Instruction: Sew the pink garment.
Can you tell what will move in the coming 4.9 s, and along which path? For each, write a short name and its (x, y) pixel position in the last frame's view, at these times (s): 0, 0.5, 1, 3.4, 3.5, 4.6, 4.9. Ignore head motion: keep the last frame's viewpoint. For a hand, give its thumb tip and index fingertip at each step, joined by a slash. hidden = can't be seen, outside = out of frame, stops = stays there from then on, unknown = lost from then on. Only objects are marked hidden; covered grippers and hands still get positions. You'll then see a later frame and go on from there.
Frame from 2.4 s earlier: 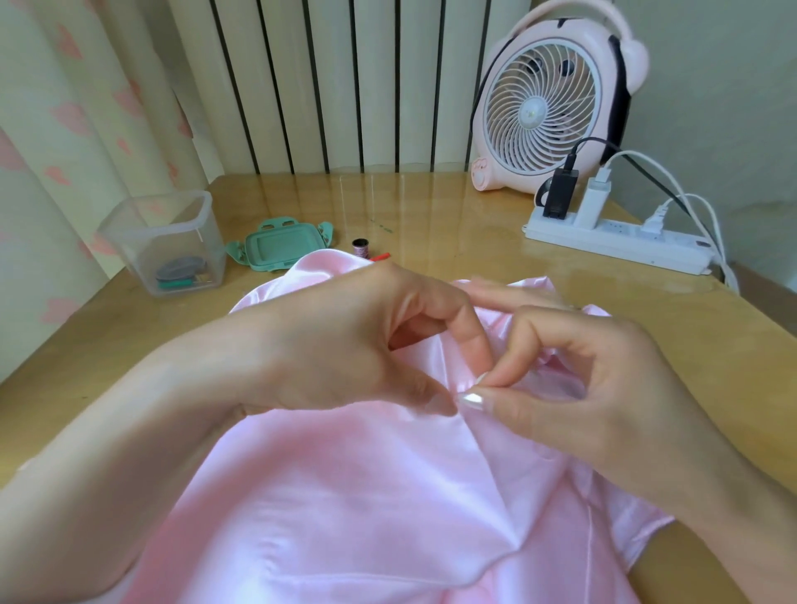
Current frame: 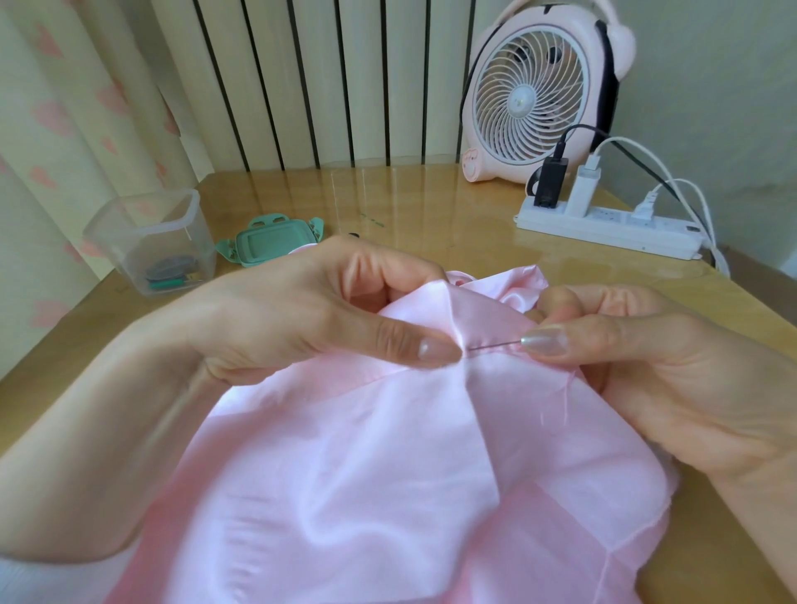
sewing needle with pink thread: (498, 345) (498, 340) (497, 353) hidden (503, 355) (486, 312) (485, 318)
right hand: (562, 365)/(600, 359) (561, 366)/(619, 359) (548, 364)/(606, 365) unknown

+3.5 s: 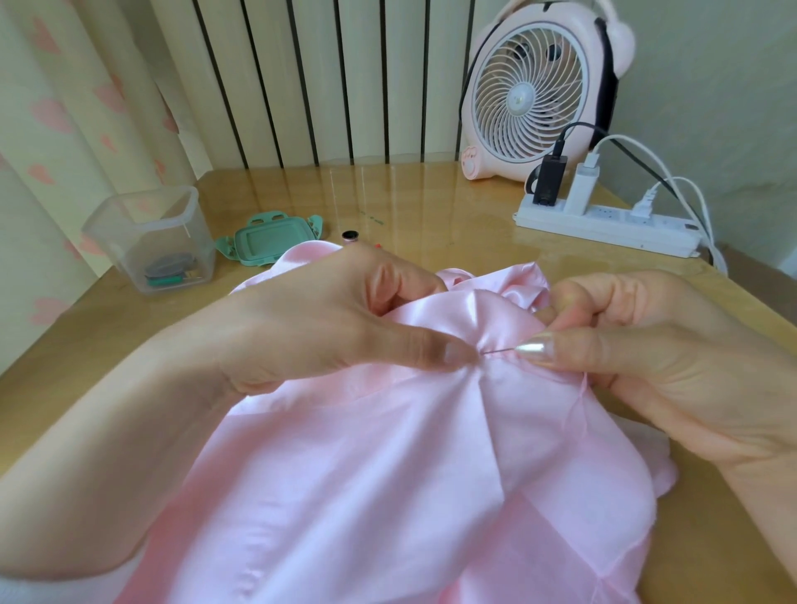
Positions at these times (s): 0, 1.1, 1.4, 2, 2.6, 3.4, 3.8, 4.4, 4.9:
pink satin garment: (405, 461) (402, 443) (407, 444) (406, 448) (408, 445) (406, 444) (410, 443) (402, 451) (402, 453)
sewing needle with pink thread: (502, 351) (485, 308) (484, 313) (479, 323) (494, 320) (500, 308) (502, 306) (496, 319) (494, 320)
left hand: (464, 357)/(437, 356) (475, 311)/(442, 326) (482, 332)/(435, 332) (467, 342)/(421, 343) (463, 335)/(433, 334) (455, 325)/(438, 328) (447, 325)/(445, 325) (476, 338)/(454, 339) (464, 351)/(444, 351)
right hand: (496, 375)/(523, 356) (481, 338)/(521, 338) (479, 359)/(503, 331) (494, 331)/(503, 332) (530, 332)/(556, 340) (510, 351)/(593, 336) (526, 333)/(593, 332) (515, 336)/(599, 354) (515, 351)/(581, 340)

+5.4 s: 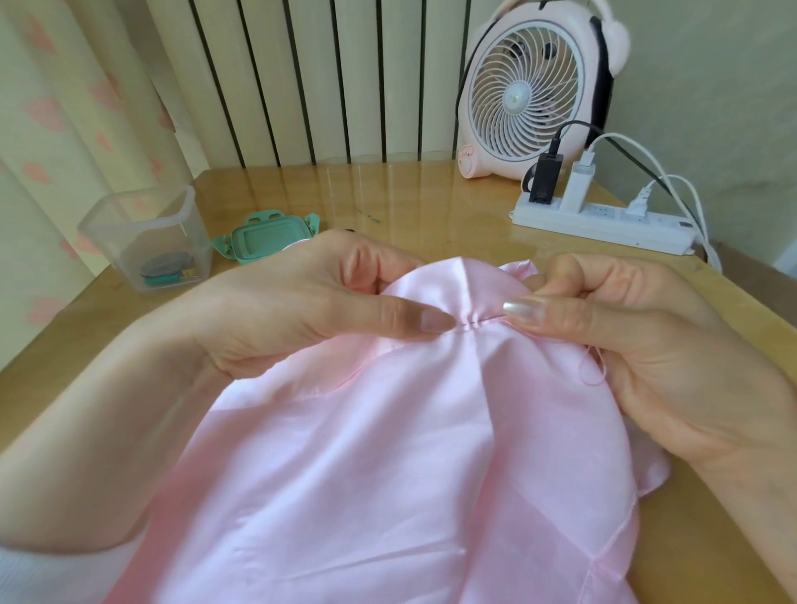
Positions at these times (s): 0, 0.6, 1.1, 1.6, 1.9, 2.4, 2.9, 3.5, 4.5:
sewing needle with pink thread: (488, 320) (459, 327) (471, 324) (476, 316) (480, 309) (484, 305) (486, 305) (485, 328) (464, 318)
left hand: (456, 327)/(433, 338) (446, 323)/(410, 328) (467, 329)/(411, 327) (456, 351)/(428, 333) (450, 322)/(427, 324) (442, 314)/(416, 319) (436, 315)/(419, 314) (482, 355)/(469, 318) (475, 315)/(459, 318)
right hand: (529, 336)/(568, 329) (478, 324)/(507, 353) (475, 325)/(503, 332) (494, 330)/(535, 339) (491, 337)/(552, 329) (512, 317)/(563, 331) (525, 320)/(575, 323) (509, 347)/(560, 341) (460, 353)/(497, 335)

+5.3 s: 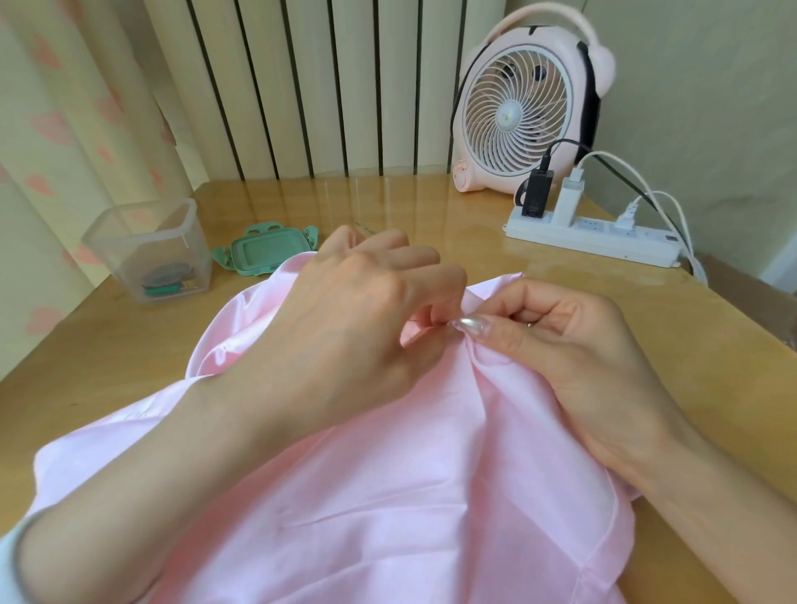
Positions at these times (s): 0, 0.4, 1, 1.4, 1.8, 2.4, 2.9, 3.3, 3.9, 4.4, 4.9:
pink satin garment: (392, 461) (392, 444) (392, 443) (391, 441) (386, 440) (395, 432) (399, 431) (398, 429) (394, 437) (389, 423) (379, 447)
sewing needle with pink thread: (450, 324) (474, 297) (425, 283) (374, 223) (327, 170) (256, 118) (268, 136) (262, 137) (507, 274) (496, 306) (510, 244)
left hand: (456, 325)/(438, 327) (471, 296)/(460, 288) (423, 285)/(417, 288) (383, 222)/(364, 238) (347, 175)/(342, 193) (277, 133)/(271, 157) (272, 150)/(264, 168) (264, 151)/(257, 168) (510, 280)/(505, 279) (380, 342)/(347, 345) (370, 283)/(371, 259)
right hand: (454, 338)/(469, 338) (486, 312)/(457, 317) (504, 314)/(487, 314) (539, 289)/(506, 302) (518, 372)/(479, 291) (561, 340)/(508, 268) (557, 350)/(515, 260) (566, 328)/(512, 264) (486, 313)/(474, 287) (501, 314)/(503, 324) (503, 243)/(511, 264)

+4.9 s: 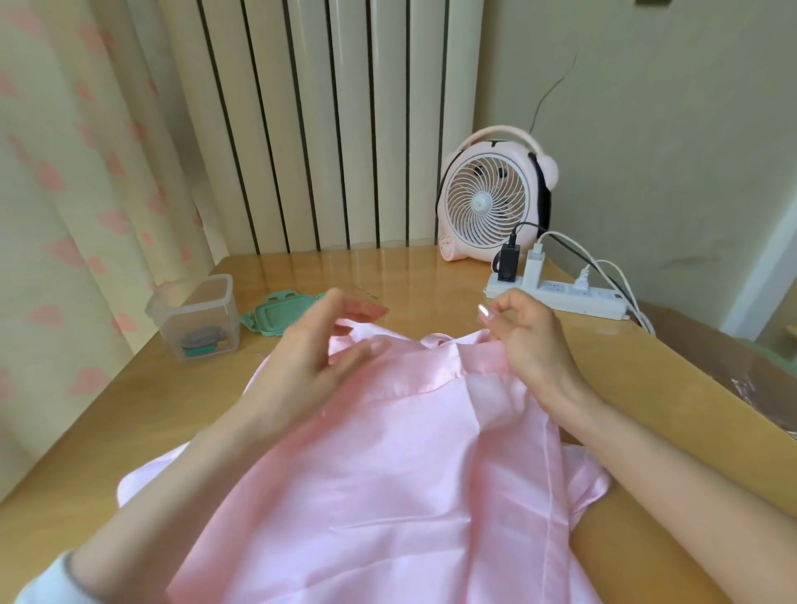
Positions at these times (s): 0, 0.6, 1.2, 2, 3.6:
pink satin garment: (392, 467) (395, 501) (380, 535) (388, 497) hidden
sewing needle with pink thread: (483, 306) (506, 267) (449, 351) (442, 322) hidden
left hand: (388, 336)/(387, 320) (397, 339)/(381, 355) (372, 488)/(329, 484) (421, 438)/(445, 395) unknown
right hand: (479, 306)/(485, 320) (514, 265)/(518, 276) (454, 343)/(462, 345) (447, 319)/(457, 326) unknown

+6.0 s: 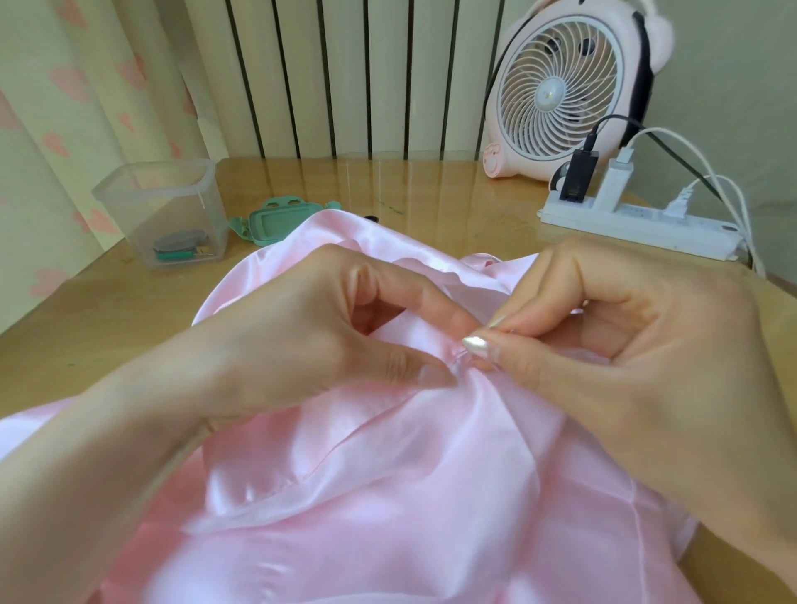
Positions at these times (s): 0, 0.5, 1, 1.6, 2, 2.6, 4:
sewing needle with pink thread: hidden (466, 358) (479, 372) (478, 370) (483, 363) (500, 339) (499, 351)

